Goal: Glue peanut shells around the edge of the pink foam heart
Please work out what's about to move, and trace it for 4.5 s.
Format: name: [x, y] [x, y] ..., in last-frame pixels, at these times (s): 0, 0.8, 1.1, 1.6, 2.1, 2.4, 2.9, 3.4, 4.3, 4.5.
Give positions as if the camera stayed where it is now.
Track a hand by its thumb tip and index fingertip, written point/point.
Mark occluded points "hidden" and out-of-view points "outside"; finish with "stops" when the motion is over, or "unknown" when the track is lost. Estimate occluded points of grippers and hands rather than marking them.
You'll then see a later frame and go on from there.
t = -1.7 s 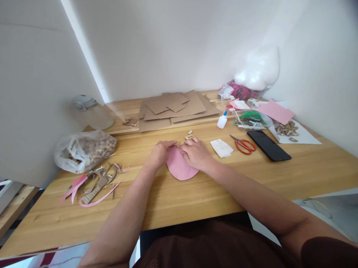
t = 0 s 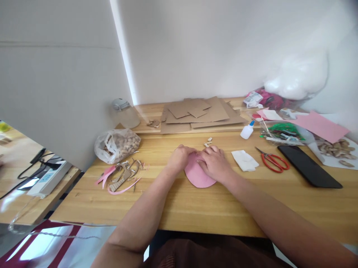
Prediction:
right hand: [198, 160]/[198, 154] [199, 160]/[198, 156] [199, 161]/[197, 156] [199, 160]/[196, 155] [199, 161]/[197, 156] [199, 161]/[197, 156] [199, 161]/[198, 158] [202, 155]/[201, 155] [213, 154]/[210, 153] [213, 156]/[210, 155]

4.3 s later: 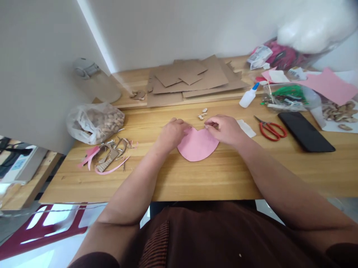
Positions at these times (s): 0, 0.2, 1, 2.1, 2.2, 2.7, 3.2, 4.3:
right hand: [208, 126]/[205, 125] [208, 128]/[205, 128] [228, 106]/[226, 111] [216, 117]/[211, 116] [216, 117]/[211, 116] stops

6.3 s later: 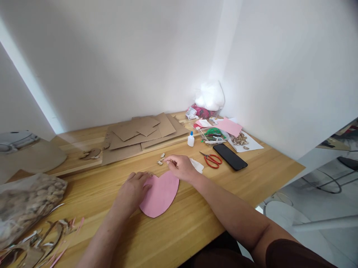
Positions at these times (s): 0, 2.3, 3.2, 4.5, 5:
white folded tissue: [197, 165] [197, 165] [191, 165] hidden [172, 246]
right hand: [169, 163]/[163, 162] [133, 260]/outside [197, 171]/[196, 170] unknown

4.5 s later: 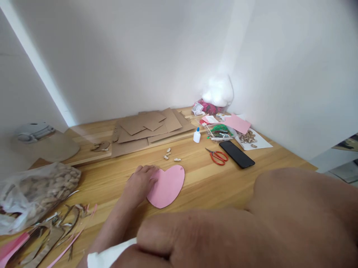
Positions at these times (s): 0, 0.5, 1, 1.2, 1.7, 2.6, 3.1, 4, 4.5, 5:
white folded tissue: hidden [176, 233] [181, 158] [222, 113] [232, 120] [225, 113] [206, 114] [224, 109] [219, 111] [219, 111]
pink foam sheet offcut: [237, 124] [237, 124] [237, 124] [237, 124] [237, 124] [226, 115] [222, 100] [218, 105] [223, 105] [222, 106]

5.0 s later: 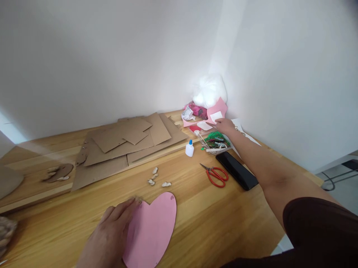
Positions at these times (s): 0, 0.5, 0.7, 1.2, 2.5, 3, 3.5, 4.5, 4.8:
thin wooden toothpick: hidden [214, 121] [215, 121] hidden [133, 199] [135, 197] [154, 189] [129, 200] [129, 202]

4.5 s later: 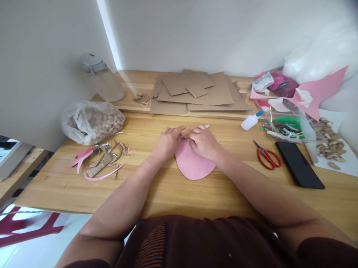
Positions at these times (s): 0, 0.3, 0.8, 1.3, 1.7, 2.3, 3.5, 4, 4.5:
left hand: [176, 136]/[185, 128] [176, 136]/[182, 127] [177, 135]/[182, 128] [177, 137]/[184, 136] [179, 138]/[186, 139] [180, 138]/[185, 139] [187, 137]/[188, 137] stops
right hand: [190, 139]/[183, 141] [190, 139]/[186, 143] [189, 135]/[186, 141] [199, 138]/[193, 141] [194, 141]/[190, 144] [193, 140]/[190, 144] [282, 105]/[284, 107] unknown

